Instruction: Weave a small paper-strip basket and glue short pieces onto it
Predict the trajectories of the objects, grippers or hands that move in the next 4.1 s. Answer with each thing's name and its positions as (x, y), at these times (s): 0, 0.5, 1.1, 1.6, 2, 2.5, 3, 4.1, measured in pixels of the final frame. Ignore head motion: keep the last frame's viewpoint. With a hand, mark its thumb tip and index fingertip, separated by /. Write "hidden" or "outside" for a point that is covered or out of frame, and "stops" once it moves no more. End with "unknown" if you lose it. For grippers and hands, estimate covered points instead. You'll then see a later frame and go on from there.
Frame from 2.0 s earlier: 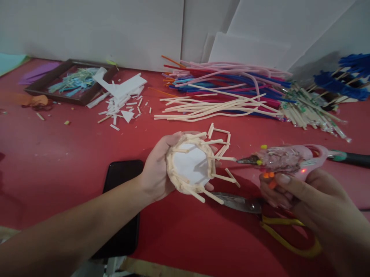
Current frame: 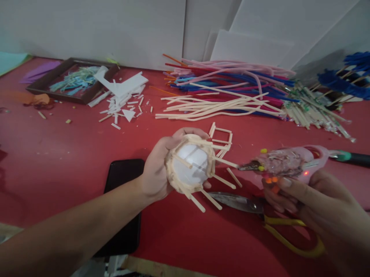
pink hot glue gun: (290, 164) (288, 165) (284, 166) (283, 167) (282, 167) (292, 166) (290, 165) (292, 170)
left hand: (190, 135)/(202, 139) (191, 135)/(204, 140) (195, 137)/(205, 142) (196, 137)/(206, 143) (196, 137)/(207, 142) (187, 132)/(203, 139) (190, 135)/(205, 141) (177, 130)/(197, 131)
right hand: (270, 174)/(285, 206) (270, 174)/(288, 209) (270, 176)/(293, 210) (270, 176)/(294, 212) (270, 176)/(296, 213) (275, 176)/(299, 210) (274, 174)/(298, 209) (269, 183)/(286, 212)

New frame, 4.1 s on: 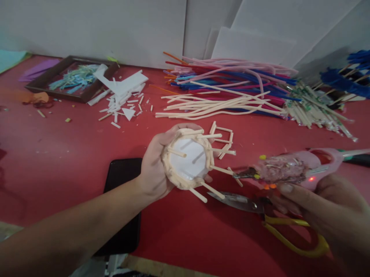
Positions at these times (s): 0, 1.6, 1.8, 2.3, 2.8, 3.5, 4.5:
small woven paper-strip basket: (188, 158) (186, 154) (184, 152) (187, 155) stops
pink hot glue gun: (293, 170) (304, 177) (305, 178) (302, 178) (308, 179) (305, 180) (293, 183)
left hand: (177, 129)/(197, 130) (174, 125)/(189, 123) (172, 124)/(188, 120) (180, 123)/(194, 126) (174, 123)/(190, 125) (178, 125)/(193, 127) (189, 124)/(194, 129)
right hand: (270, 183)/(287, 212) (271, 180)/(280, 188) (271, 179)/(279, 191) (272, 180)/(285, 195) (274, 179)/(291, 196) (277, 182)/(291, 199) (273, 186)/(276, 187)

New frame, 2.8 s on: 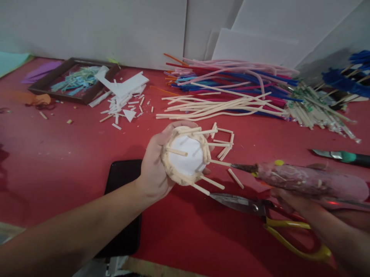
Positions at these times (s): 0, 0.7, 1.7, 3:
pink hot glue gun: (310, 182) (307, 183) (295, 185) (293, 186)
left hand: (175, 125)/(191, 127) (179, 127)/(194, 128) (191, 126)/(195, 131) (187, 122)/(193, 130)
right hand: (276, 181)/(294, 199) (279, 185)/(294, 202) (275, 189)/(278, 189) (272, 188)/(277, 187)

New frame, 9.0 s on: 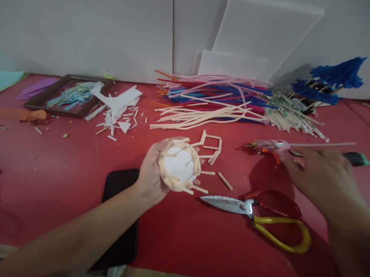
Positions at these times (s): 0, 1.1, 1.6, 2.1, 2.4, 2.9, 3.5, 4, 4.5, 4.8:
small woven paper-strip basket: (179, 165) (181, 167) (182, 168) (182, 168) (182, 168) (182, 169) (189, 172) (191, 174) stops
short cream paper strip piece: (225, 181) (239, 177) (236, 182) (231, 179) (233, 178) (234, 176) (235, 175) (229, 179) stops
left hand: (171, 140)/(188, 141) (173, 142)/(190, 142) (174, 143)/(192, 144) (176, 143)/(192, 145) (175, 142)/(192, 145) (175, 143)/(192, 146) (191, 145)/(197, 149) (196, 146)/(198, 151) (194, 146)/(198, 151) (195, 147)/(200, 153)
right hand: (280, 150)/(286, 158) (232, 178)/(233, 174) (231, 184)/(235, 185) (232, 178)/(227, 176) (237, 176)/(227, 178) (238, 176)/(234, 182) (232, 171)/(235, 179) (228, 174)/(230, 185) stops

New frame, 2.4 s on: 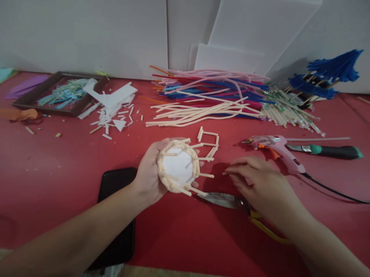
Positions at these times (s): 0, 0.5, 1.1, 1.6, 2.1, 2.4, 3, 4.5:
small woven paper-strip basket: (178, 166) (178, 166) (185, 170) (186, 172) (187, 172) (187, 173) (188, 172) (188, 176)
left hand: (171, 140)/(188, 142) (171, 140)/(188, 143) (186, 142)/(193, 146) (191, 143)/(193, 148) (189, 143)/(194, 148) (190, 144)/(196, 150) (187, 140)/(197, 148) (183, 142)/(203, 155)
right hand: (233, 172)/(224, 174) (235, 172)/(231, 178) (229, 167)/(231, 176) (224, 171)/(227, 182) (223, 170)/(227, 182) (223, 172)/(225, 180) (225, 170)/(224, 178) (226, 192)/(223, 160)

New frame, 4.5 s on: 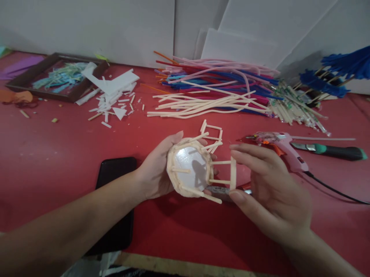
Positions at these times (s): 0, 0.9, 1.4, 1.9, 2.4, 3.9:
small woven paper-strip basket: (190, 167) (189, 166) (189, 167) (189, 167) (190, 168) (194, 176)
short cream paper strip piece: (234, 172) (231, 171) (232, 172) (233, 177) (234, 179) (234, 205)
left hand: (186, 132)/(207, 146) (181, 136)/(203, 142) (183, 135)/(206, 150) (182, 134)/(207, 143) (183, 135)/(211, 146) (181, 133)/(217, 143)
right hand: (228, 185)/(228, 151) (230, 183)/(232, 185) (227, 182)/(231, 184) (248, 177)/(250, 163) (243, 188)/(235, 168) (225, 184)/(218, 182)

